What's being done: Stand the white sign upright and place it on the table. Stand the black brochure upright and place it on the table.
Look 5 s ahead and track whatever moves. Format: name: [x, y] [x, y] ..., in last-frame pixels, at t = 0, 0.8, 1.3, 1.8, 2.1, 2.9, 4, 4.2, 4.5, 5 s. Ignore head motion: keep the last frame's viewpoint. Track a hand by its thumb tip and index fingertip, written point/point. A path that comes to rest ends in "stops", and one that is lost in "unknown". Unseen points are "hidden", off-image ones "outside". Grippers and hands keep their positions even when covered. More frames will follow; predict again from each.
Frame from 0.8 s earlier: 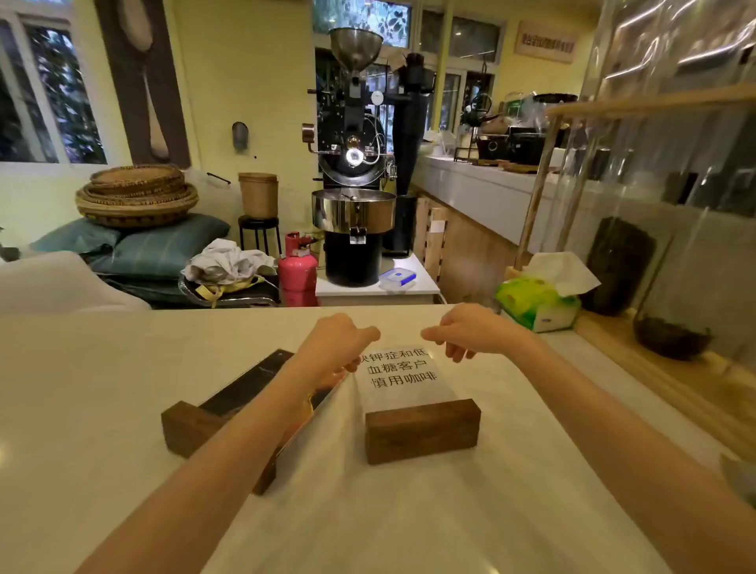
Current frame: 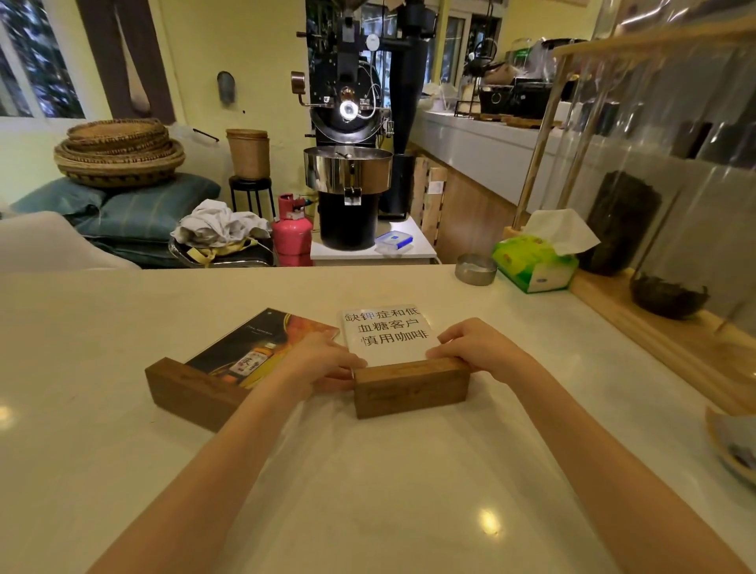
white sign with wooden base: [398, 353] [400, 303] [415, 317] [411, 316] [411, 316] [411, 316] [411, 316] [411, 316] [418, 316] [450, 315]
black and orange brochure stand: [244, 367] [244, 367] [244, 367] [244, 367] [244, 367] [247, 344] [275, 321] [275, 321] [274, 319] [302, 313]
left hand: [368, 368]/[365, 360] [367, 336]/[355, 308] [376, 356]/[380, 320] [347, 337]/[346, 330] [241, 319]/[243, 318] [210, 345]/[209, 332] [261, 350]/[243, 295] [270, 353]/[235, 290] [267, 376]/[233, 310] [302, 362]/[267, 305]
right hand: [423, 355]/[429, 352] [429, 323]/[445, 298] [437, 340]/[447, 309] [411, 346]/[422, 357] [294, 384]/[300, 395] [267, 366]/[280, 355] [351, 370]/[353, 354] [439, 349]/[447, 334] [438, 352]/[444, 316] [477, 345]/[468, 310]

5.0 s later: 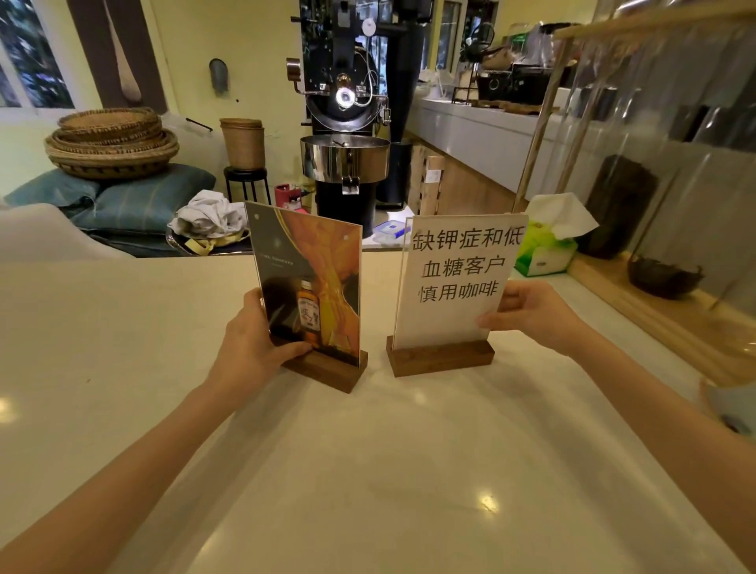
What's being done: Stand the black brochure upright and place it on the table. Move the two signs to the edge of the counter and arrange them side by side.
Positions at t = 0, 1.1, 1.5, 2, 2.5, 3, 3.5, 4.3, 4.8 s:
white sign with wooden base: [455, 295] [670, 292] [691, 294] [701, 293] stops
black and orange brochure stand: [311, 295] [554, 256] [579, 251] [603, 248] [604, 250] [614, 239] [621, 240] [629, 236] [629, 236]
left hand: [311, 343]/[275, 289] [535, 295]/[520, 249] [561, 287]/[550, 239] [586, 282]/[580, 237] [590, 295]/[575, 278] [595, 297]/[581, 293] [606, 296]/[589, 286] [630, 320]/[638, 319] [631, 318]/[639, 317]
right hand: [481, 324]/[471, 291] [697, 331]/[696, 307] [715, 335]/[721, 314] [723, 330]/[732, 312] [747, 173]/outside [651, 208]/[659, 214] [668, 203]/[662, 209] [717, 235]/[715, 236] [719, 230]/[718, 231]

